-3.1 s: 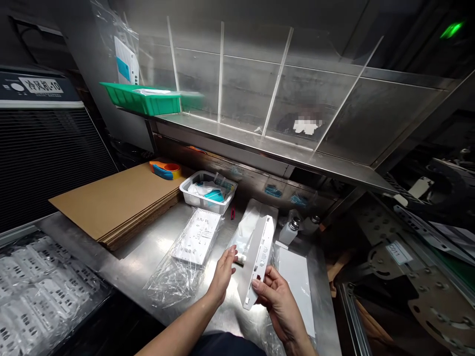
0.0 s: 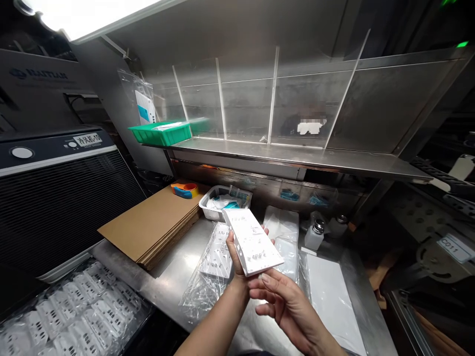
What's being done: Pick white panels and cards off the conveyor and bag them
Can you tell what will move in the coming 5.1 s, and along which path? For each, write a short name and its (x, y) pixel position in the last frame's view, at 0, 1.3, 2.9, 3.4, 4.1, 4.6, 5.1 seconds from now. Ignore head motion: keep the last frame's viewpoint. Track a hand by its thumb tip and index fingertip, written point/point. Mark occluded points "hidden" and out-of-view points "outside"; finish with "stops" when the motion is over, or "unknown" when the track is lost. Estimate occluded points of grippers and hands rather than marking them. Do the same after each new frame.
white plastic panel with port holes: (252, 240) (246, 296) (288, 271) (333, 291) stops
white plastic panel with port holes: hidden hidden outside outside (431, 305) (284, 270) (279, 263)
clear plastic bag: hidden (281, 251) (285, 287) (312, 287) stops
left hand: (236, 232)/(255, 226) (243, 280)/(255, 284) (313, 327)/(309, 301) unknown
right hand: (264, 279)/(254, 272) (276, 264)/(280, 268) (291, 270)/(286, 261) (397, 286)/(423, 280) outside (307, 260)/(310, 273) (380, 294)/(380, 297)

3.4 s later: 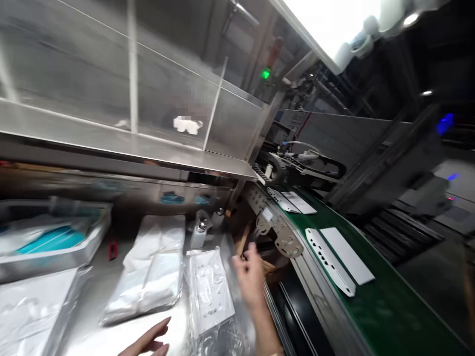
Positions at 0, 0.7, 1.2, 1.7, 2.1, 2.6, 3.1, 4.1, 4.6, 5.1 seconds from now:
white plastic panel with port holes: (330, 261) (258, 269) (145, 319) (133, 318) (133, 313) (141, 320) (136, 318) (153, 305) (172, 311) (172, 298)
right hand: (246, 263)/(257, 249) (291, 245)/(286, 237) (178, 285)/(184, 296) (241, 271)/(241, 272) (230, 276)/(231, 272) (171, 263)/(185, 272) (223, 275)/(226, 281) unknown

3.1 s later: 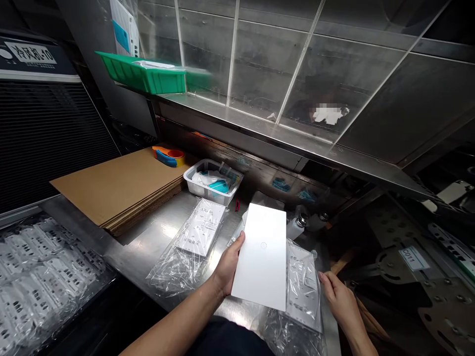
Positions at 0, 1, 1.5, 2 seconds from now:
white plastic panel with port holes: (262, 255) (275, 255) (292, 272) (284, 260)
left hand: (246, 232)/(270, 242) (275, 262)/(273, 239) (309, 354)/(291, 261) (282, 282)/(279, 249)

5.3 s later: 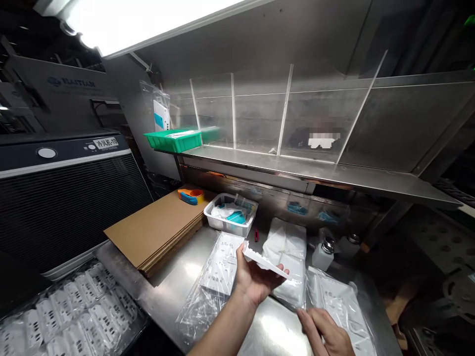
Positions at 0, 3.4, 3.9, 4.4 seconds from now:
white plastic panel with port holes: (265, 262) (231, 258) (24, 347) outside
bagged white panel: (223, 263) (230, 266) (32, 354) outside
clear plastic bag: hidden (226, 270) outside outside
left hand: (243, 242)/(264, 252) (227, 257)/(224, 248) outside/(32, 323) outside

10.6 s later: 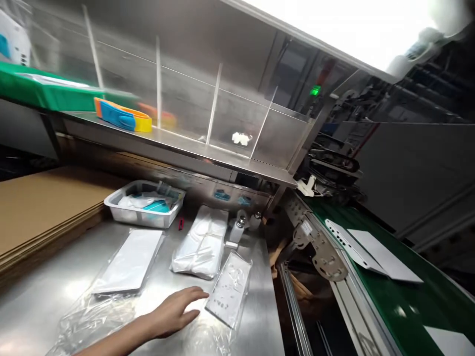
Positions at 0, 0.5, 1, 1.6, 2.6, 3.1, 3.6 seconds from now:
white plastic panel with port holes: (450, 343) (301, 286) (201, 248) (207, 248) (221, 253) (206, 262) (202, 263)
left hand: (200, 307)/(209, 292) (249, 268)/(255, 268) (184, 233)/(207, 236) (192, 235)/(212, 239) (217, 269)/(217, 247) (194, 260)/(206, 265) (184, 251)/(191, 247)

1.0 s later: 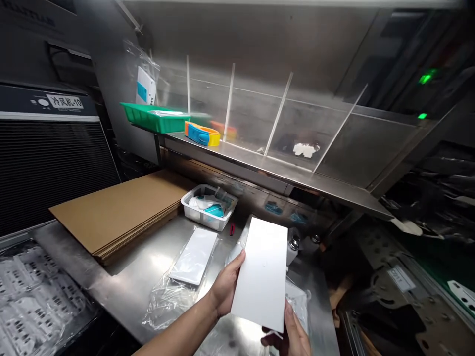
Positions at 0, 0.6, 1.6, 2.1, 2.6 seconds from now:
white plastic panel with port holes: (262, 273) (265, 272) (280, 283) (263, 288) (262, 291)
left hand: (245, 251)/(267, 261) (250, 253)/(270, 262) (282, 308)/(276, 274) (250, 281)/(260, 288) (242, 268)/(246, 263)

